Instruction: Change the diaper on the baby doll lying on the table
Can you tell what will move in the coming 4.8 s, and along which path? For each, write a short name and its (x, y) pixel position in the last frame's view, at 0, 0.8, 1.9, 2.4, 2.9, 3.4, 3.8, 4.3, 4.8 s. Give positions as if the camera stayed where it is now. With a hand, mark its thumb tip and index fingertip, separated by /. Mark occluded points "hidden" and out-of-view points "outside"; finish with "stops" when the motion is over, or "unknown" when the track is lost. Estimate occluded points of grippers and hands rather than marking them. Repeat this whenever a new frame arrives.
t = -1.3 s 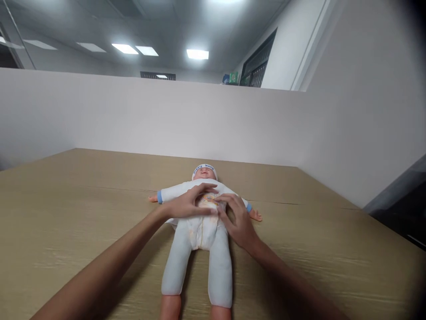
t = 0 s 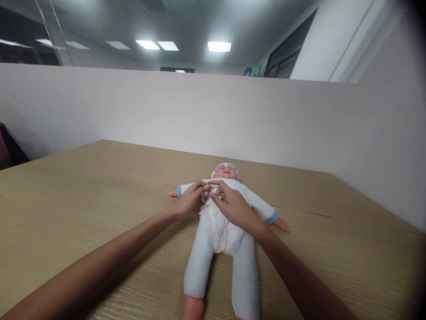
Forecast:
baby doll in white outfit: (224, 206) (224, 206) (224, 206) (224, 206) (224, 206) (224, 206) (231, 221) hidden outside
white diaper with orange print: (223, 229) (226, 228) (228, 227) (227, 229) (227, 229) (227, 226) (236, 246) outside hidden
left hand: (213, 186)/(213, 192) (212, 280)/(215, 270) (221, 242)/(213, 241) (222, 246)/(214, 232) (219, 234)/(216, 233) (193, 207)/(190, 193) (202, 206)/(195, 194) unknown
right hand: (212, 193)/(207, 185) (238, 284)/(235, 287) (235, 253)/(240, 245) (239, 249)/(240, 249) (243, 244)/(243, 250) (267, 221)/(271, 208) (261, 207)/(255, 198) unknown

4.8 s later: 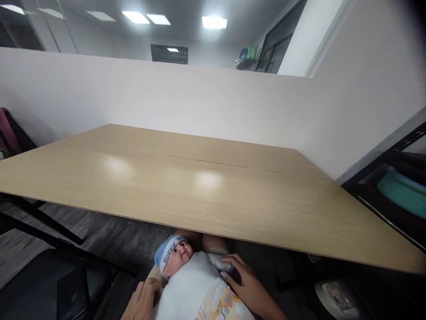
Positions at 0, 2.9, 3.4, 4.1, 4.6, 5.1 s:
baby doll in white outfit: (200, 300) (186, 292) (185, 285) (216, 251) (216, 213) (215, 175)
white diaper with orange print: (225, 308) (225, 249) stops
right hand: (226, 272)/(218, 264) (238, 268)/(238, 250) (193, 263)/(190, 252) (244, 219)/(236, 211) (250, 212)/(249, 202) (240, 176)/(241, 175)

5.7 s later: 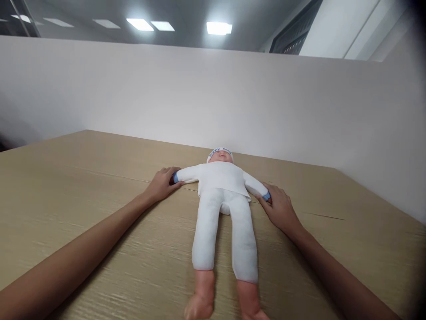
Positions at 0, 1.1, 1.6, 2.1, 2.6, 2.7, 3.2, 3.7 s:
baby doll in white outfit: (223, 188) (224, 198) stops
right hand: (259, 194)/(258, 184) outside unknown

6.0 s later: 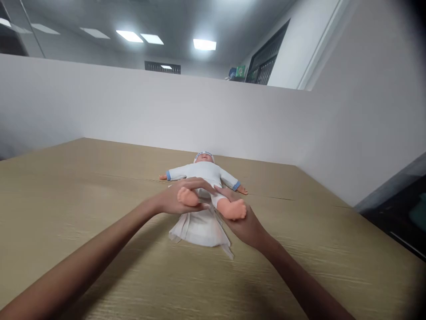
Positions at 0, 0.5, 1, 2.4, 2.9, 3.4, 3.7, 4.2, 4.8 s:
baby doll in white outfit: (205, 179) (203, 183) (203, 184) (203, 196) stops
white diaper with orange print: (201, 227) (201, 227) (201, 227) (204, 192) (204, 207) (206, 215) (205, 216) (204, 214) (199, 211)
left hand: (208, 209)/(216, 195) (172, 236)/(190, 216) (174, 220)/(189, 220) (196, 174)/(196, 181) (191, 176)/(189, 177) (228, 204)/(224, 200) (227, 211)/(225, 197) (217, 202)/(220, 184) (174, 203)/(168, 202)
right hand: (221, 209)/(215, 187) (233, 227)/(217, 225) (233, 222)/(218, 221) (216, 182)/(212, 184) (231, 202)/(230, 198) (234, 212)/(241, 215) (238, 207)/(244, 216) (215, 194)/(217, 195) (196, 191)/(192, 189)

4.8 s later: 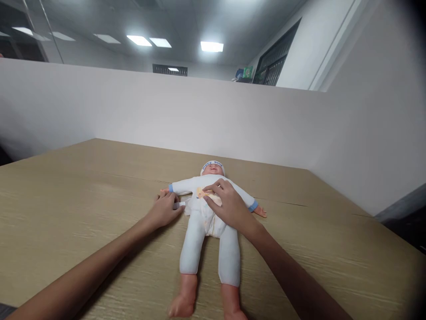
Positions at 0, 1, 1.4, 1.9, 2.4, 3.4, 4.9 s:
left hand: (184, 205)/(177, 205) (207, 189)/(201, 189) (208, 230)/(207, 235) (212, 231)/(200, 229) (211, 231)/(198, 234) (207, 229)/(200, 229) (206, 218)/(201, 218)
right hand: (207, 195)/(203, 192) (208, 190)/(203, 183) (216, 225)/(212, 227) (220, 233)/(219, 232) (219, 239)/(215, 233) (217, 239)/(218, 232) (228, 231)/(226, 230)

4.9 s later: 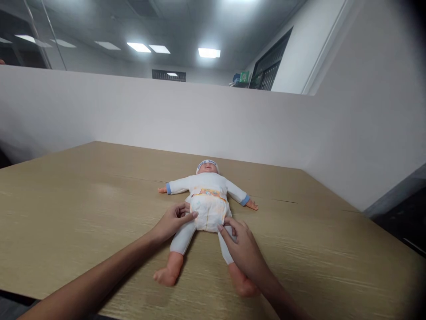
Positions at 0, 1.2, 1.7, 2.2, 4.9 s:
baby doll in white outfit: (208, 196) outside outside outside outside
white diaper with orange print: (209, 211) outside outside outside outside
left hand: (200, 211)/(196, 213) (163, 312)/(160, 262) unknown
right hand: (221, 224)/(220, 224) (259, 256)/(250, 234) outside outside outside

